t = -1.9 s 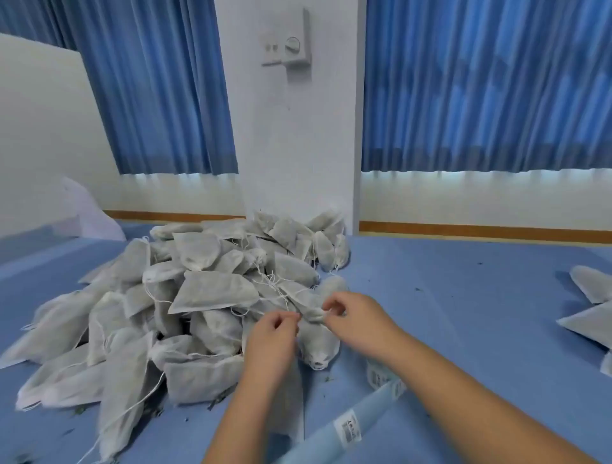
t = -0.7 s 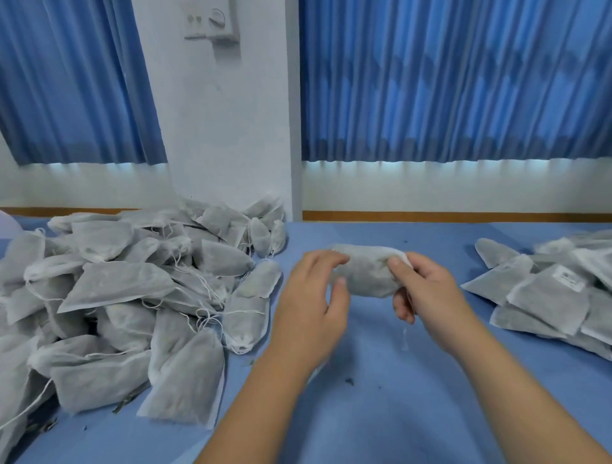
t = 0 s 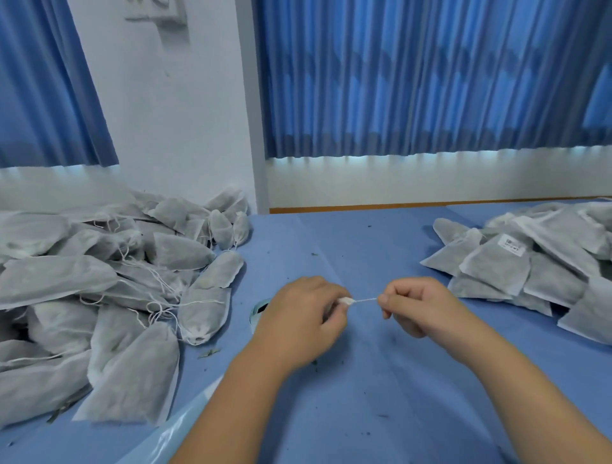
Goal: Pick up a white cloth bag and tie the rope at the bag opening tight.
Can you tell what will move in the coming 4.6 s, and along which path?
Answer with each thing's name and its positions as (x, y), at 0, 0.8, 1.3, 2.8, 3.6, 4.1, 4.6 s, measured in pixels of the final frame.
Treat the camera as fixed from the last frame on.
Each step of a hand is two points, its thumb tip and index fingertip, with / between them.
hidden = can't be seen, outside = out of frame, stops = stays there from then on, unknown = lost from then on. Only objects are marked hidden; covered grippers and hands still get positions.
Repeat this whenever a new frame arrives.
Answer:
white cloth drawstring bag: (340, 304) (325, 391) (315, 391) (309, 395) (312, 391) (299, 389) (301, 389)
left hand: (344, 298)/(350, 298) (344, 291)/(352, 321) (368, 314)/(365, 333) (358, 315)/(345, 324) (354, 295)/(350, 315) (350, 301)/(345, 319) (345, 298)/(350, 317)
right hand: (371, 300)/(389, 320) (357, 308)/(359, 327) (361, 307)/(361, 323) (369, 321)/(368, 329) (359, 309)/(359, 316) (352, 311)/(355, 304) (348, 316)/(355, 306)

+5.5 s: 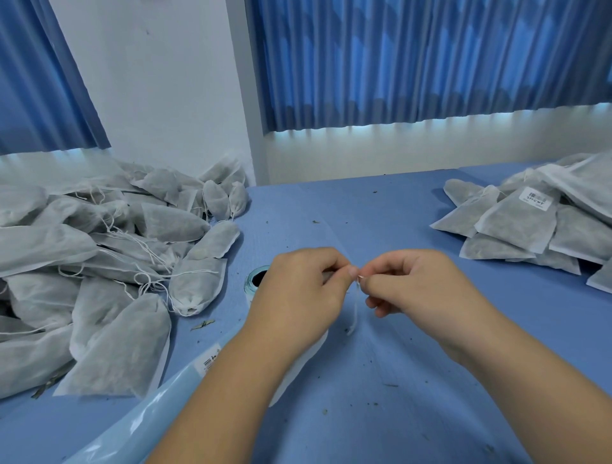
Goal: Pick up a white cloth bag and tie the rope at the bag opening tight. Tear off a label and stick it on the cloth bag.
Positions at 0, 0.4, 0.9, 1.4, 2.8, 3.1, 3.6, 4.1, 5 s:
white cloth drawstring bag: (301, 362) (307, 360) (312, 363) (312, 364) (314, 360) (378, 376) (363, 306) (348, 300) (184, 387)
left hand: (352, 267)/(355, 281) (351, 257)/(352, 285) (351, 260)/(349, 281) (350, 254)/(344, 285) (356, 253)/(359, 278) (387, 320)/(403, 326) (349, 271)/(358, 283) (344, 257)/(354, 275) (166, 341)/(176, 354)
right hand: (359, 282)/(354, 286) (353, 275)/(363, 270) (352, 275)/(364, 271) (349, 269)/(342, 278) (405, 236)/(442, 246) (427, 218)/(454, 229) (374, 248)/(383, 252) (357, 285)/(338, 278) (309, 334)/(288, 328)

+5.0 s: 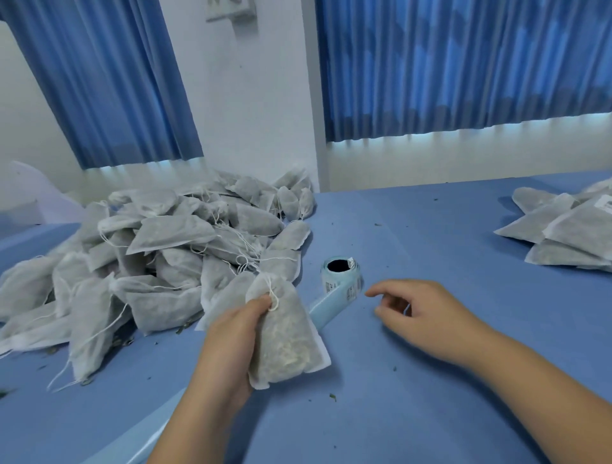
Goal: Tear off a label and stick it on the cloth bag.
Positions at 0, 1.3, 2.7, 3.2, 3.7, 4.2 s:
white cloth drawstring bag: (285, 333) (275, 361) (273, 366) (274, 364) (272, 361) (356, 336)
white barcode label: hidden hidden hidden (302, 342) (339, 329) (364, 268)
left hand: (273, 299)/(279, 309) (260, 324)/(273, 328) (259, 328)/(273, 331) (261, 328)/(270, 335) (256, 326)/(266, 337) (349, 282)/(350, 308)
right hand: (377, 308)/(361, 301) (290, 330)/(291, 333) (291, 334)/(297, 336) (315, 340)/(308, 323) (352, 327)/(336, 309) (379, 278)/(356, 254)

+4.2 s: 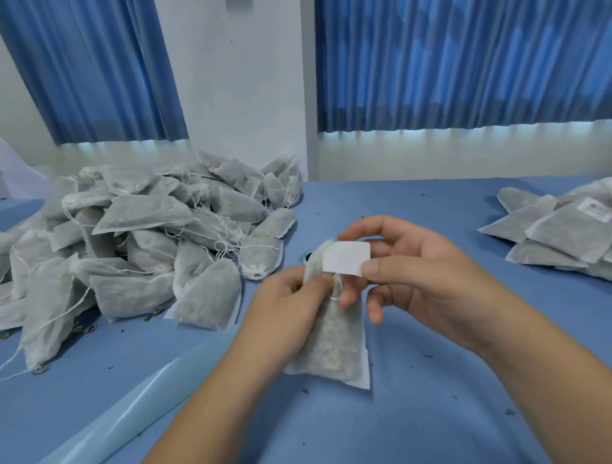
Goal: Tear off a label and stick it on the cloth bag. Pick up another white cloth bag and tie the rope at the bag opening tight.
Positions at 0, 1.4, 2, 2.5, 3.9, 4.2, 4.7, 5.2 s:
white cloth drawstring bag: (335, 330) (394, 317) (385, 320) (386, 305) (436, 266) (578, 251) outside outside
white barcode label: (346, 258) (407, 260) (398, 278) (398, 275) (438, 234) (584, 222) outside outside
left hand: (330, 273)/(331, 300) (398, 299)/(397, 302) (386, 297)/(400, 296) (393, 262)/(398, 281) (419, 239)/(425, 246) (548, 249)/(546, 261) outside (513, 211)/(519, 215)
right hand: (362, 270)/(340, 244) (418, 271)/(404, 266) (411, 294)/(392, 288) (383, 287)/(390, 289) (415, 264)/(406, 264) (541, 250)/(529, 257) outside (510, 226)/(507, 226)

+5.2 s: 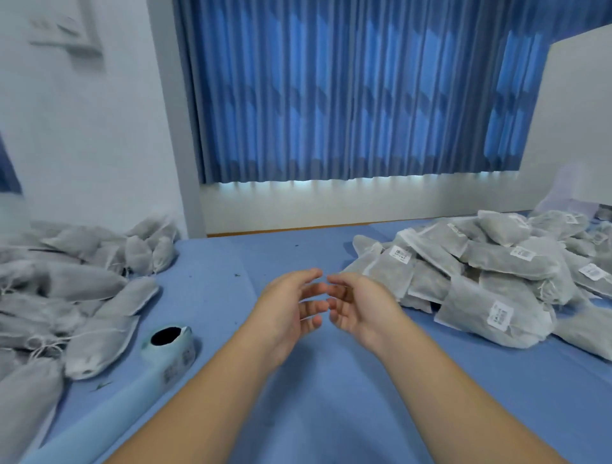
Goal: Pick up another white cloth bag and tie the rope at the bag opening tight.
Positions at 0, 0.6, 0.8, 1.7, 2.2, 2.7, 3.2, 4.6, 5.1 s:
white cloth drawstring bag: (98, 344) (98, 344) (103, 341) (178, 268) (228, 299) (233, 303) (238, 311) (213, 373) (201, 399)
left hand: (320, 272)/(326, 274) (40, 351)/(56, 349) (95, 379)/(91, 347) (147, 261)/(151, 264) (203, 294)/(230, 297) (216, 308)/(237, 301) (235, 320)/(243, 295) (236, 319)/(250, 329) (231, 342)/(241, 352)
right hand: (327, 281)/(326, 282) (169, 342)/(164, 338) (166, 343)/(162, 339) (167, 316)/(184, 283) (219, 302)/(217, 286) (221, 303)/(233, 310) (251, 309)/(236, 330) (236, 332)/(231, 347) (249, 323)/(250, 328)

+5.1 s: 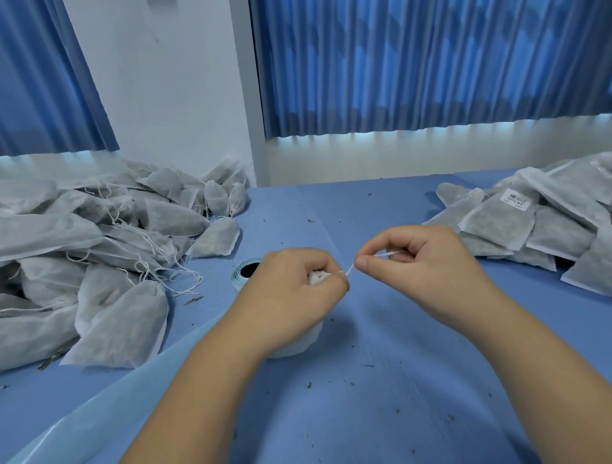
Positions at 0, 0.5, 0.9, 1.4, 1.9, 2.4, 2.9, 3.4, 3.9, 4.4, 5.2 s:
white cloth drawstring bag: (304, 330) (317, 355) (320, 365) (310, 370) (308, 361) (312, 355) (311, 350) (319, 364) (320, 372) (316, 369) (318, 360)
left hand: (339, 275)/(347, 287) (323, 265)/(318, 274) (336, 274)/(332, 286) (344, 283)/(341, 299) (340, 282)/(331, 290) (348, 267)/(334, 285) (344, 264)/(348, 274) (349, 266)/(338, 283) (350, 274)/(344, 285) (346, 271)/(337, 289) (341, 263)/(338, 285)
right hand: (355, 258)/(358, 262) (349, 269)/(349, 261) (340, 269)/(343, 282) (345, 287)/(344, 297) (351, 276)/(355, 282) (344, 276)/(342, 268) (353, 280)/(346, 286) (347, 278)/(342, 262) (349, 273)/(345, 255) (343, 273)/(347, 267) (336, 269)/(333, 283)

